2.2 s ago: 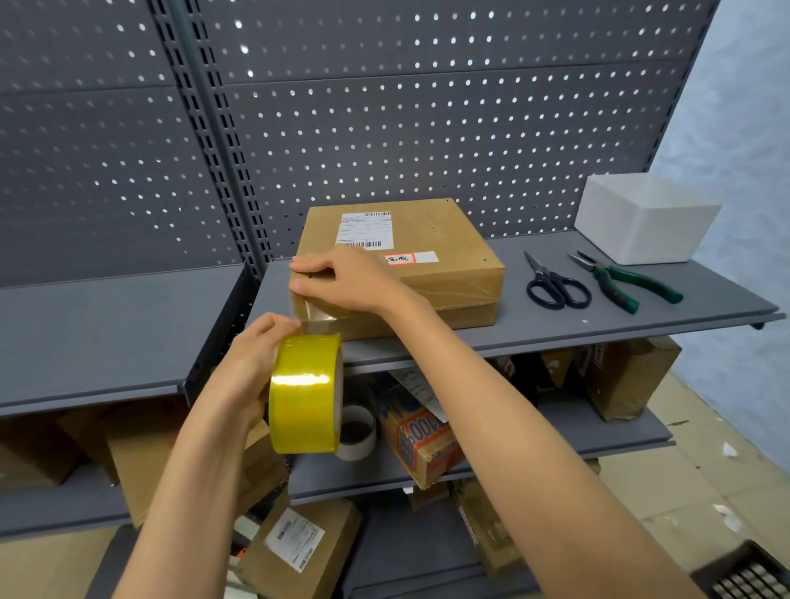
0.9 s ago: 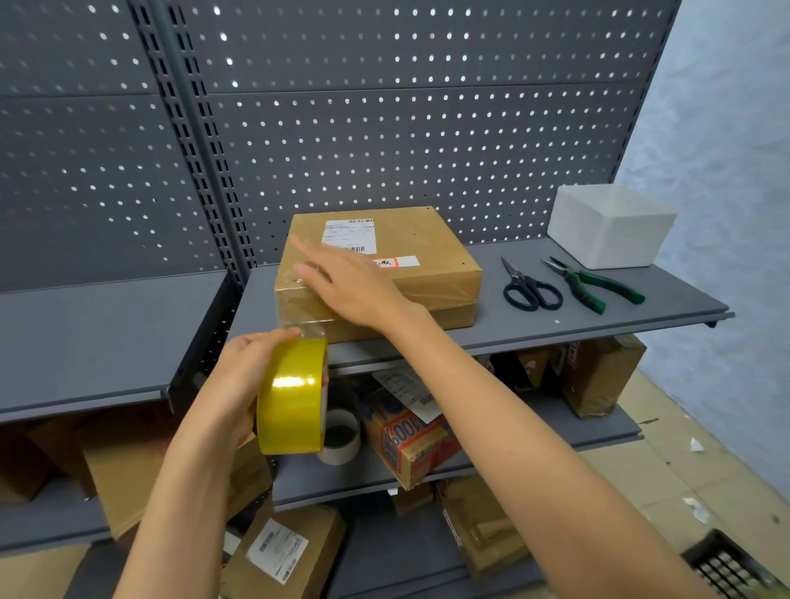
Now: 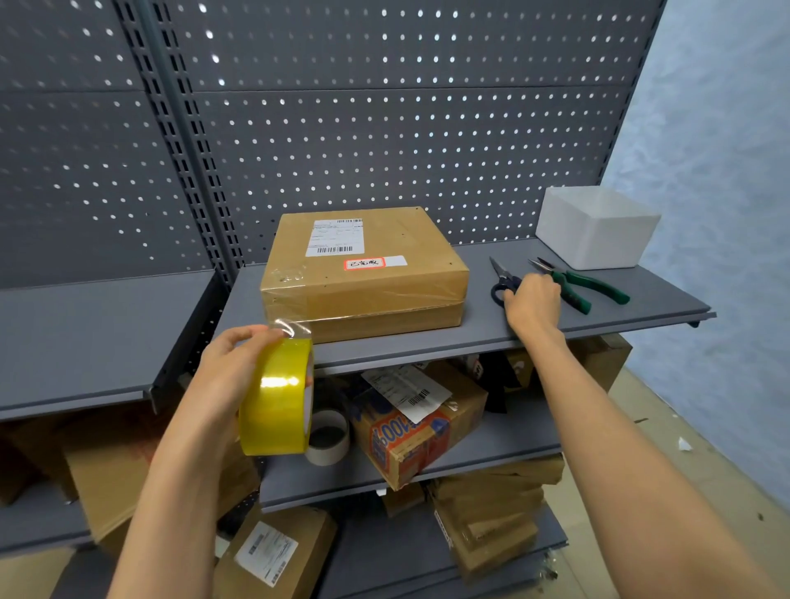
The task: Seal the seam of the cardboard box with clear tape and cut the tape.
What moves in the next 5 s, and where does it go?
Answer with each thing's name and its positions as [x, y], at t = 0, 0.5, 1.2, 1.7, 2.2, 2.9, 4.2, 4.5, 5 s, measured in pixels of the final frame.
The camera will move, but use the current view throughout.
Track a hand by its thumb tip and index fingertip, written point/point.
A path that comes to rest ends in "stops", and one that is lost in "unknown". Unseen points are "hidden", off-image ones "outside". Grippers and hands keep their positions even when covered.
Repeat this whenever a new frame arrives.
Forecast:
yellowish clear tape roll: [276, 396] [277, 396] [276, 397] [277, 396] [276, 395] [276, 395] [296, 391] [330, 389] [333, 381]
dark blue scissors: [505, 282] [506, 219] [387, 336] [365, 341] [344, 337] [338, 335] [460, 224] [520, 274] [499, 295]
left hand: [287, 326]/[280, 323] [282, 324]/[284, 323] [280, 326]/[282, 321] [278, 324]/[283, 322] [276, 323]/[283, 325] [277, 319]/[279, 322] [293, 316]/[299, 318] [329, 315]/[336, 320] [332, 307]/[338, 313]
right hand: [507, 288]/[525, 287] [507, 229]/[513, 237] [377, 353]/[412, 325] [363, 351]/[388, 341] [349, 344]/[371, 344] [344, 348]/[375, 344] [456, 245]/[468, 244] [527, 287]/[534, 294] [510, 298]/[516, 300]

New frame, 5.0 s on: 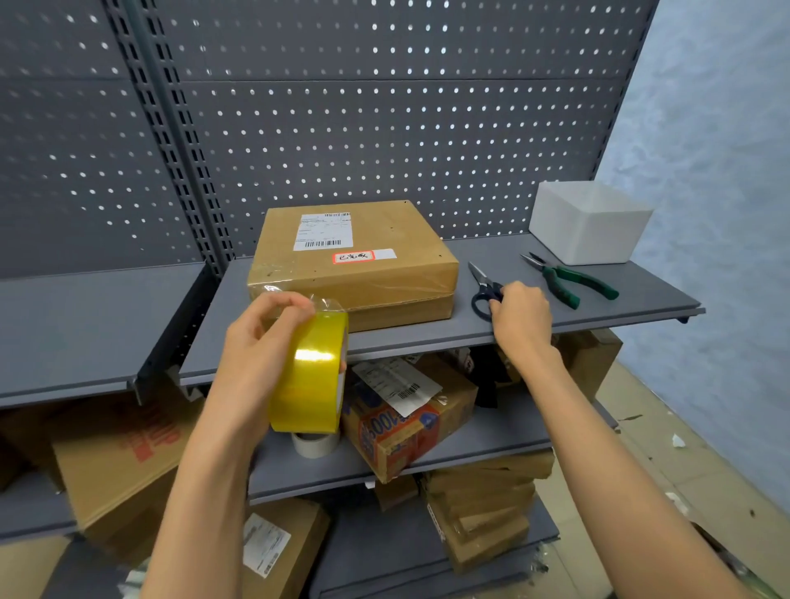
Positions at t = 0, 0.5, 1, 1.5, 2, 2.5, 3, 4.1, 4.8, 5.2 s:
yellowish clear tape roll: [310, 372] [190, 307] [186, 329] [185, 326] [156, 323] stops
left hand: [313, 298]/[318, 304] [215, 257]/[187, 225] [222, 311]/[191, 287] [243, 309]/[220, 290] [259, 286]/[266, 254] [266, 276]/[275, 253] [273, 312]/[274, 255] [268, 300]/[261, 256] [277, 308]/[261, 270] [237, 316]/[228, 272]
right hand: [498, 293]/[505, 295] [458, 228]/[450, 229] [366, 264]/[365, 241] [378, 267]/[378, 245] [282, 282]/[271, 253] [271, 271]/[276, 260] [278, 302]/[281, 259] [272, 291]/[270, 257] [288, 309]/[270, 257] [309, 274]/[310, 243]

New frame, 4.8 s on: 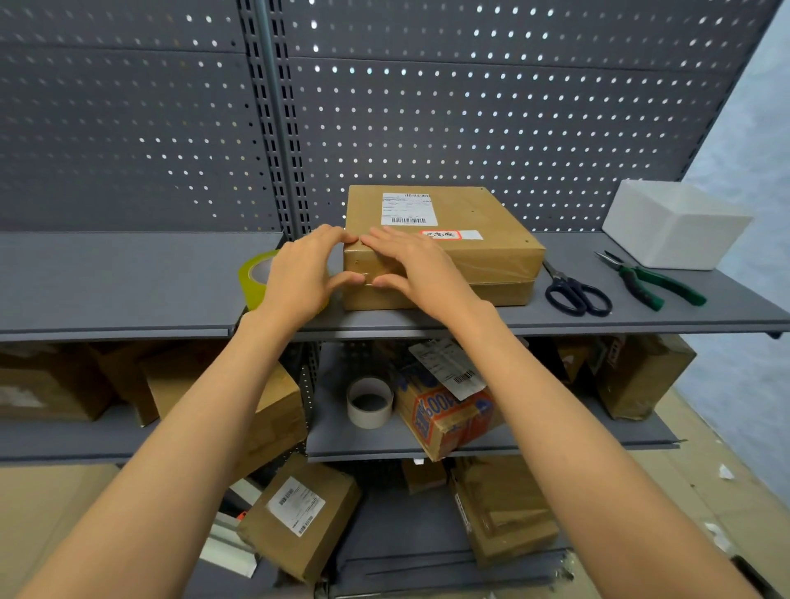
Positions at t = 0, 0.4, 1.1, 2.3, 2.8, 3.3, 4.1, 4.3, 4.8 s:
yellowish clear tape roll: [262, 279] [262, 279] [281, 279] [497, 268] [477, 293] [451, 293] [430, 307] [427, 306] [433, 295]
left hand: [366, 277]/[353, 240] [329, 281]/[323, 239] [316, 290]/[296, 264] [498, 257]/[480, 272] [485, 289]/[470, 303] [460, 261]/[451, 268] [438, 258]/[434, 275] stops
right hand: [374, 280]/[363, 229] [403, 247]/[404, 218] [439, 279]/[437, 278] [478, 228]/[468, 209] [458, 259]/[458, 258] [436, 222]/[439, 230] [392, 221]/[399, 225] [388, 227]/[394, 223] [412, 195]/[415, 203]

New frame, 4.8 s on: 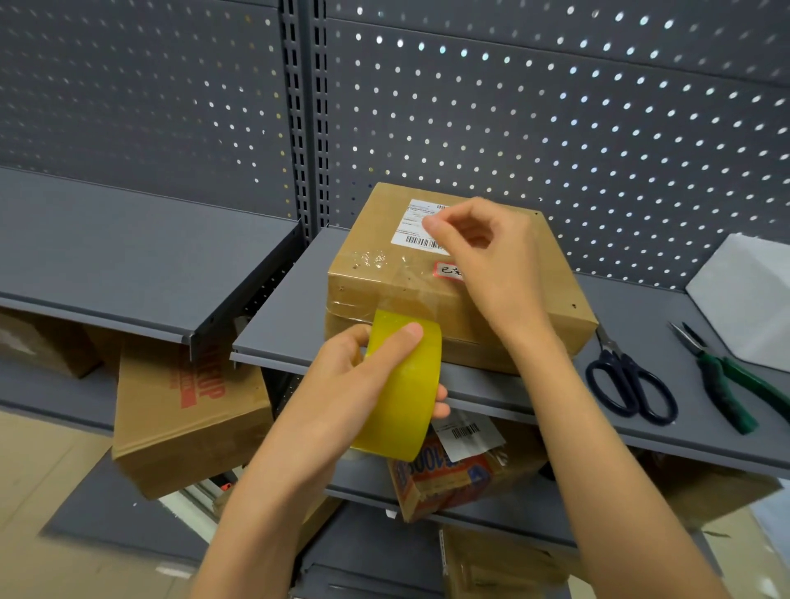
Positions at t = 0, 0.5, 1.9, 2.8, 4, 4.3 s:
yellowish clear tape roll: [400, 385] [393, 383] [385, 419] [381, 413] [378, 421] [378, 422]
dark blue scissors: [625, 374] [625, 374] [625, 374] [625, 374] [616, 360] [634, 291]
left hand: [423, 325]/[425, 332] [423, 323]/[427, 335] [394, 327]/[385, 343] [390, 329]/[388, 338] [392, 333]/[389, 343] [391, 335]/[389, 345]
right hand: [427, 219]/[427, 230] [391, 276]/[392, 273] [391, 272]/[393, 274] [407, 280]/[402, 249] [631, 381]/[651, 379] [630, 319]/[643, 310]

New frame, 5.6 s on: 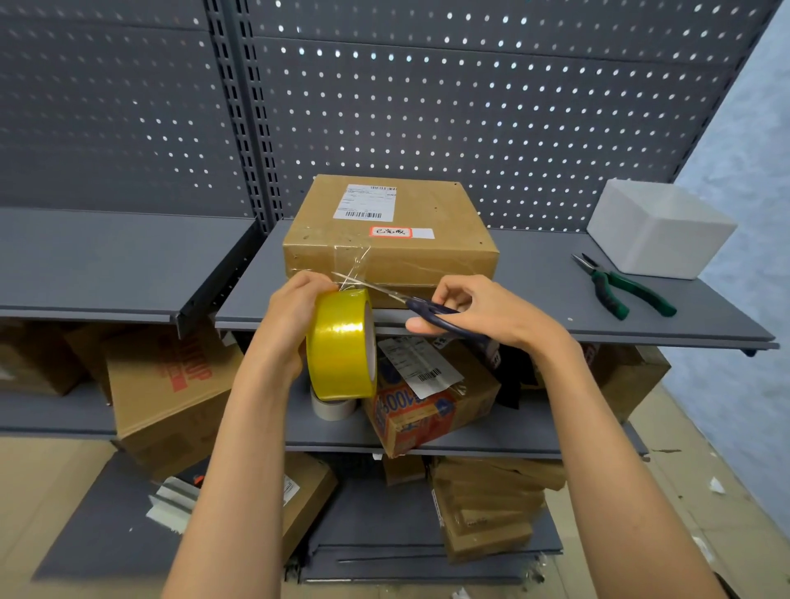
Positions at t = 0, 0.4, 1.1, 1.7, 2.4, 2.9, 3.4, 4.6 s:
yellowish clear tape roll: [342, 345] [341, 345] [341, 356] [329, 340] [363, 324] [287, 268] [228, 273] [213, 278]
dark blue scissors: [417, 306] [410, 306] [408, 316] [525, 222] [523, 295] [529, 304] stops
left hand: [335, 280]/[340, 284] [336, 279]/[341, 284] [334, 293]/[337, 299] [328, 268]/[328, 279] [370, 258]/[343, 244] [289, 214]/[264, 210] [241, 269]/[218, 252] [335, 248]/[343, 233]
right hand: [407, 320]/[434, 316] [399, 317]/[426, 317] [399, 331]/[427, 330] [508, 235]/[522, 242] [535, 302]/[542, 300] [530, 245]/[526, 248] [404, 248]/[408, 254] [392, 245]/[379, 224]

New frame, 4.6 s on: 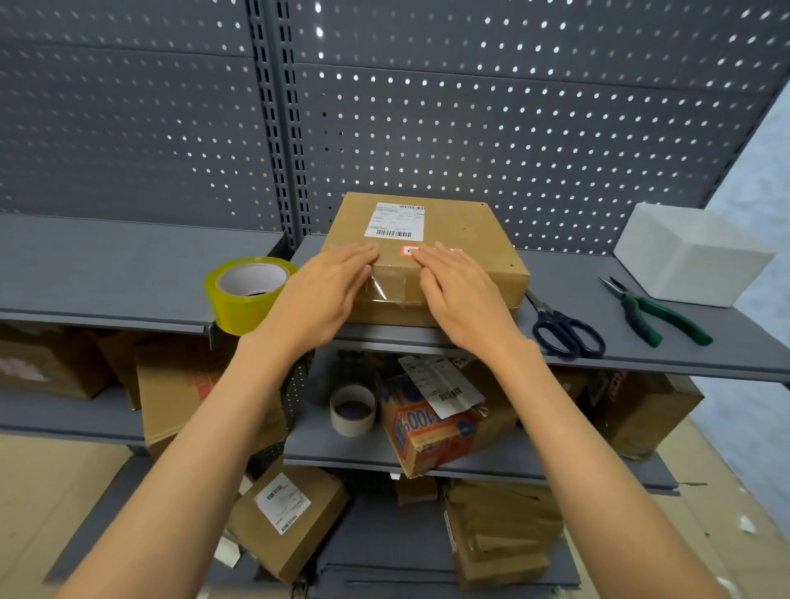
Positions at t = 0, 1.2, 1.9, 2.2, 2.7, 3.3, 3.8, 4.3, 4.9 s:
yellowish clear tape roll: [249, 294] [249, 294] [249, 294] [249, 294] [249, 294] [255, 294] [265, 245] [510, 289] [615, 329]
left hand: [368, 266]/[375, 251] [379, 272]/[385, 240] [376, 280]/[392, 247] [383, 283]/[400, 235] [371, 292]/[383, 235] [279, 316]/[260, 279] [286, 229]/[258, 236] [507, 251]/[491, 259] [622, 303]/[587, 310]
right hand: [424, 265]/[411, 243] [385, 267]/[386, 236] [382, 268]/[385, 254] [390, 280]/[396, 237] [404, 297]/[419, 232] [385, 310]/[378, 302] [386, 287]/[375, 280] [500, 230]/[488, 198] [571, 269]/[571, 275]

